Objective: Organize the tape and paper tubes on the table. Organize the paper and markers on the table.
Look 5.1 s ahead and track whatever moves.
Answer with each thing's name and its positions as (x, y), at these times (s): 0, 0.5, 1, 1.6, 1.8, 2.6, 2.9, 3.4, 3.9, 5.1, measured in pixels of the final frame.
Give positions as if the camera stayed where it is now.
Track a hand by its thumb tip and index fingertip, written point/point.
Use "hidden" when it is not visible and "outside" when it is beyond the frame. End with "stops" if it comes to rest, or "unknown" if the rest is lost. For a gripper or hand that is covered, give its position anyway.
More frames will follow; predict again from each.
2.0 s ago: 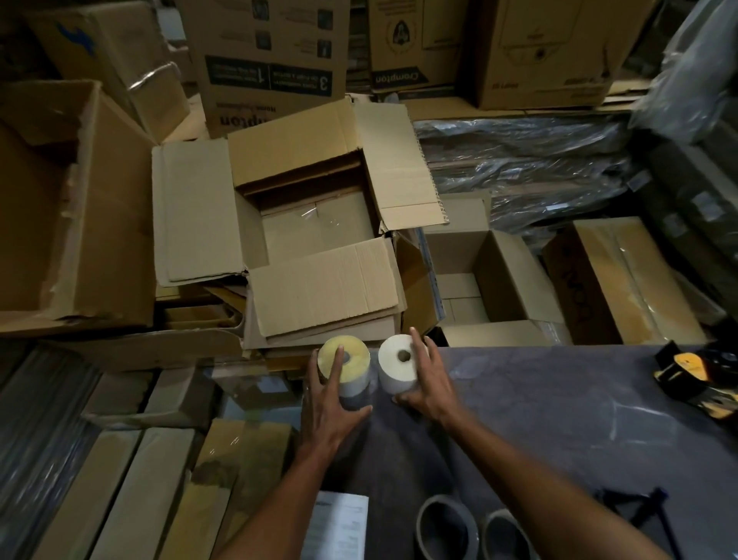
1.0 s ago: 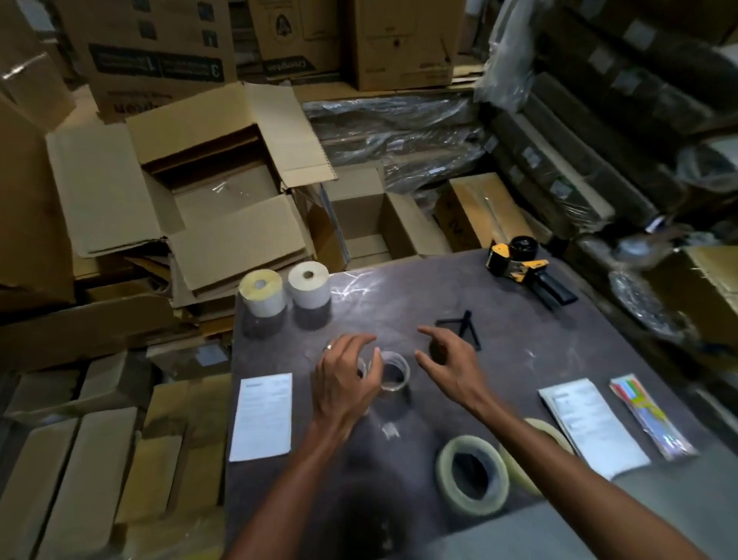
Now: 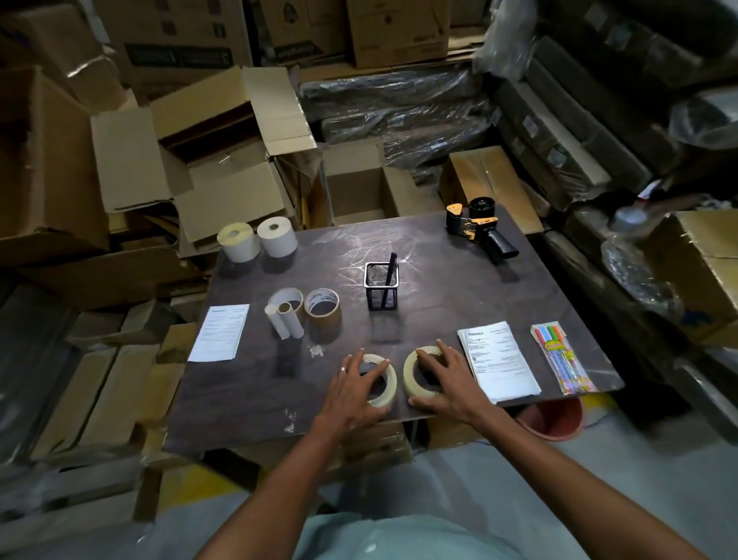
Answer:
clear tape roll with printed white core: (375, 382) (372, 375) (343, 281) (327, 231) stops
yellowish tape roll with brown core: (424, 373) (424, 366) (395, 274) (367, 215) (367, 217) (360, 228) (360, 230) (361, 225) (366, 229) (366, 229)
left hand: (390, 409)/(386, 360) (388, 398)/(380, 352) (357, 295)/(346, 255) (338, 235)/(328, 212) (339, 231)/(329, 213) (341, 232)/(328, 216) (341, 233)/(328, 215) (336, 232)/(324, 213) (353, 249)/(348, 231) (499, 392)/(481, 365)
right hand: (412, 403)/(420, 349) (417, 394)/(421, 344) (387, 298)/(391, 251) (358, 229)/(366, 197) (358, 226)/(365, 201) (354, 235)/(360, 209) (354, 237)/(359, 209) (357, 228)/(364, 206) (419, 254)/(425, 240) (521, 384)/(521, 355)

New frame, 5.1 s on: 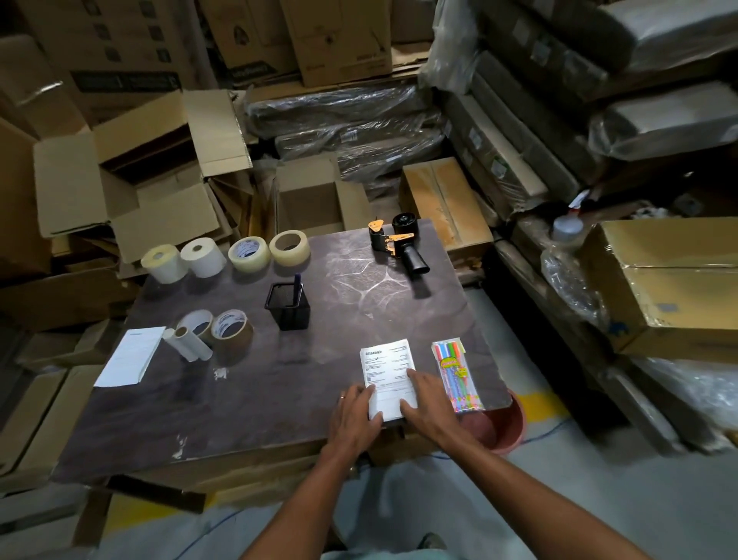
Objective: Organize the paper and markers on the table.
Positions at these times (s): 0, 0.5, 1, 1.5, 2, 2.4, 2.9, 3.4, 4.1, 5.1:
stack of printed paper slips: (389, 378) (389, 375) (384, 373) (385, 366) (390, 351) (392, 346) (390, 345) (385, 350) (378, 349) (299, 365)
left hand: (381, 413)/(371, 385) (381, 414)/(372, 385) (382, 416)/(373, 389) (377, 379)/(347, 356) (376, 352)/(373, 332) (369, 348)/(363, 333) (357, 346)/(357, 328) (372, 344)/(360, 318) (366, 373)/(348, 340) (286, 390)/(278, 361)
right hand: (402, 404)/(412, 374) (392, 385)/(407, 367) (387, 388)/(401, 372) (398, 367)/(403, 349) (414, 343)/(422, 319) (411, 337)/(419, 334) (417, 339)/(423, 334) (391, 356)/(402, 327) (397, 369)/(398, 329) (320, 370)/(311, 353)

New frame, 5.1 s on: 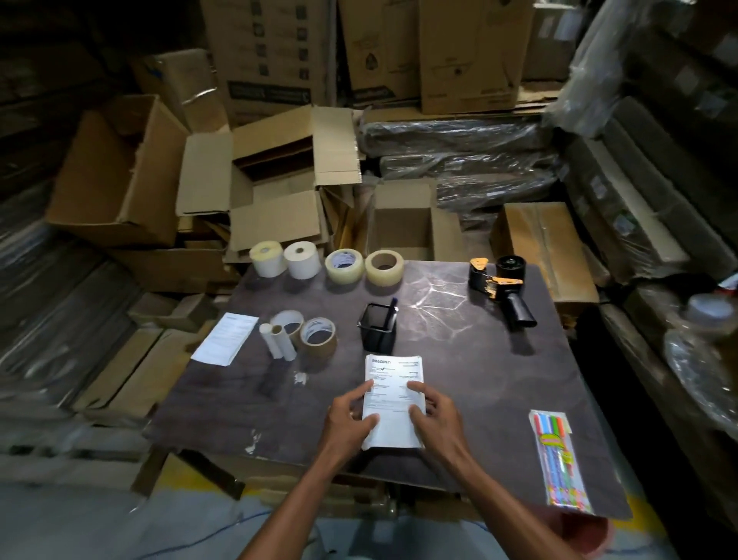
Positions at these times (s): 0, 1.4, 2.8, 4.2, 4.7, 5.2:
stack of printed paper slips: (393, 400) (225, 333) stops
plastic marker packet with yellow header: (559, 458) (559, 458) (559, 458) (549, 442) (514, 397) (481, 361)
bunch of colored markers: (559, 460) (559, 460) (559, 460) (547, 441) (513, 399) (480, 359)
left hand: (370, 420)/(367, 386) (204, 344)/(213, 329) (257, 392)/(267, 384) (536, 445)/(539, 416) (508, 399)/(498, 375) (492, 369)/(491, 364)
right hand: (409, 409)/(404, 388) (227, 340)/(241, 326) (281, 402)/(290, 382) (548, 459)/(554, 441) (521, 414)/(516, 412) (486, 402)/(490, 383)

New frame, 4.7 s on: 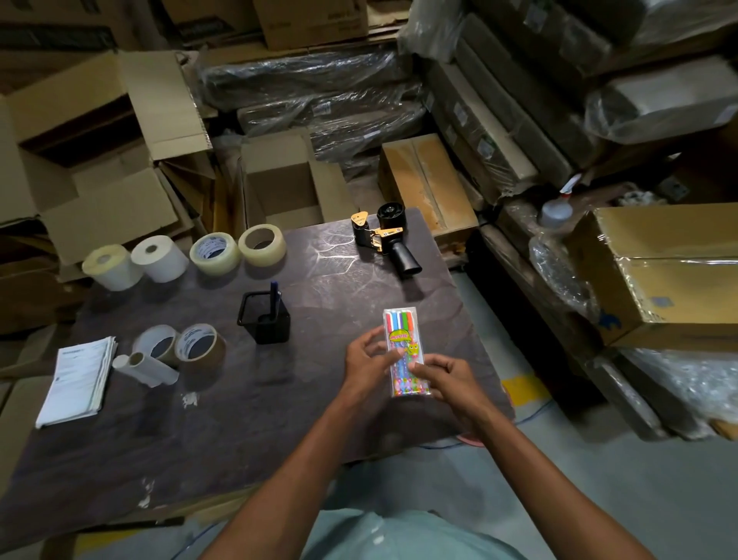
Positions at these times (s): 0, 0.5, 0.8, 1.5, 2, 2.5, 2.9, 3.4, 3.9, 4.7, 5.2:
plastic marker packet with yellow header: (406, 351) (360, 329) (346, 341) (341, 352) (332, 350) (326, 346) (321, 355) (311, 355) (299, 353) (286, 327) (272, 324)
bunch of colored markers: (406, 352) (358, 327) hidden hidden hidden hidden hidden hidden hidden hidden hidden
left hand: (400, 356)/(388, 334) (378, 333)/(378, 327) (358, 338)/(368, 332) (353, 349)/(357, 330) (348, 350)/(349, 330) (346, 348)/(348, 328) (345, 357)/(349, 336) (336, 361)/(346, 336) (328, 351)/(335, 328) (341, 332)/(296, 293) (327, 325)/(284, 293)
right hand: (411, 369)/(409, 366) (376, 370)/(377, 349) (368, 368)/(367, 349) (363, 377)/(367, 347) (362, 375)/(371, 369) (361, 374)/(366, 372) (358, 378)/(357, 374) (340, 378)/(337, 367) (344, 378)/(335, 363) (336, 384)/(336, 372) (343, 369)/(338, 358)

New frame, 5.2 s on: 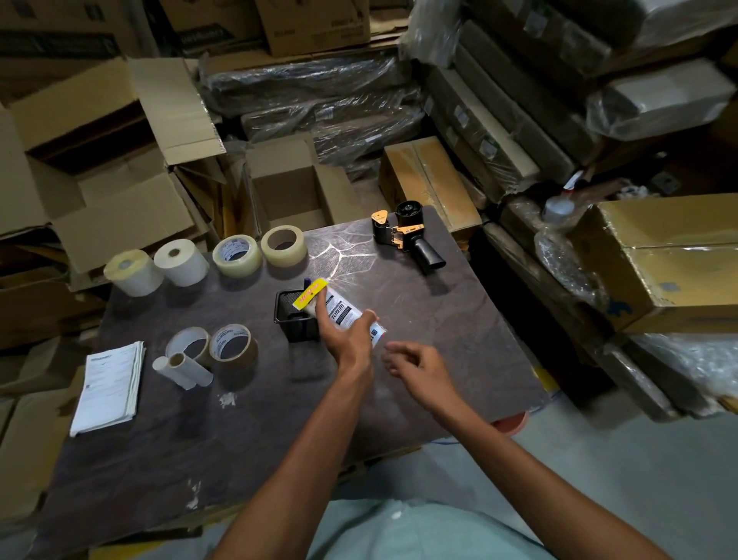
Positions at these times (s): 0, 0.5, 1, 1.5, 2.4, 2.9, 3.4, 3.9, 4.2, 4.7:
plastic marker packet with yellow header: (340, 312) (363, 290) (349, 290) (356, 303) (314, 330) (260, 332) (259, 370) (256, 382) (260, 375) (271, 374)
bunch of colored markers: hidden (390, 334) (384, 349) (387, 369) (354, 369) (349, 364) (303, 253) (283, 271) (287, 275) (282, 306)
left hand: (375, 316)/(331, 287) (376, 296)/(367, 269) (355, 293)/(352, 265) (364, 306)/(356, 281) (313, 323)/(310, 307) (246, 325)/(240, 309) (257, 366)/(256, 346) (253, 379)/(257, 362) (258, 371)/(262, 357) (268, 369)/(273, 353)
right hand: (392, 358)/(385, 349) (401, 324)/(379, 326) (386, 339)/(369, 342) (363, 360)/(366, 359) (335, 373)/(345, 389) (336, 378)/(352, 384) (281, 252)/(282, 270) (262, 266)/(266, 289) (265, 271)/(269, 287) (278, 266)/(279, 270)

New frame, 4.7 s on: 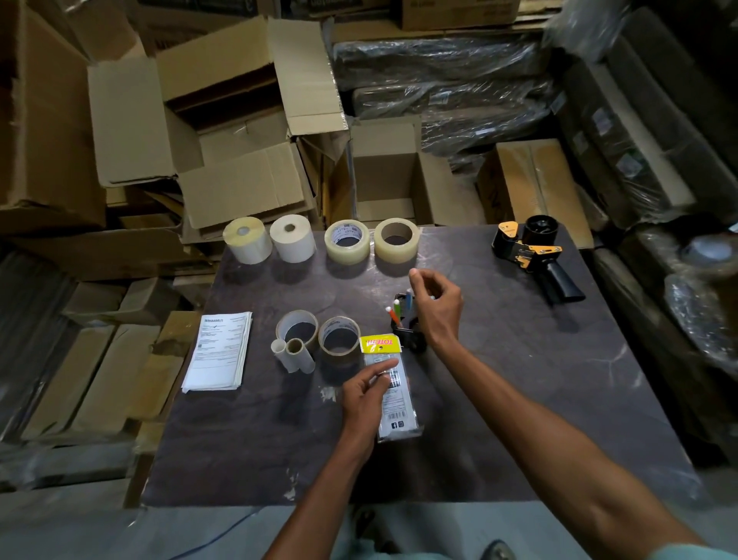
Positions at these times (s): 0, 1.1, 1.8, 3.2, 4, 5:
plastic marker packet with yellow header: (392, 387) (396, 403) (372, 379) (660, 373) (735, 431) (611, 439)
pair of small white paper tubes: (293, 356) (293, 356) (292, 354) (611, 378) (709, 419) (589, 441)
left hand: (388, 381)/(396, 365) (390, 399)/(400, 383) (321, 357)/(274, 351) (666, 382)/(628, 366) (729, 437)/(710, 412) (598, 451)/(590, 423)
right hand: (418, 273)/(415, 276) (422, 436)/(424, 410) (395, 411)/(391, 396) (697, 410)/(691, 389) outside (628, 476)/(619, 457)

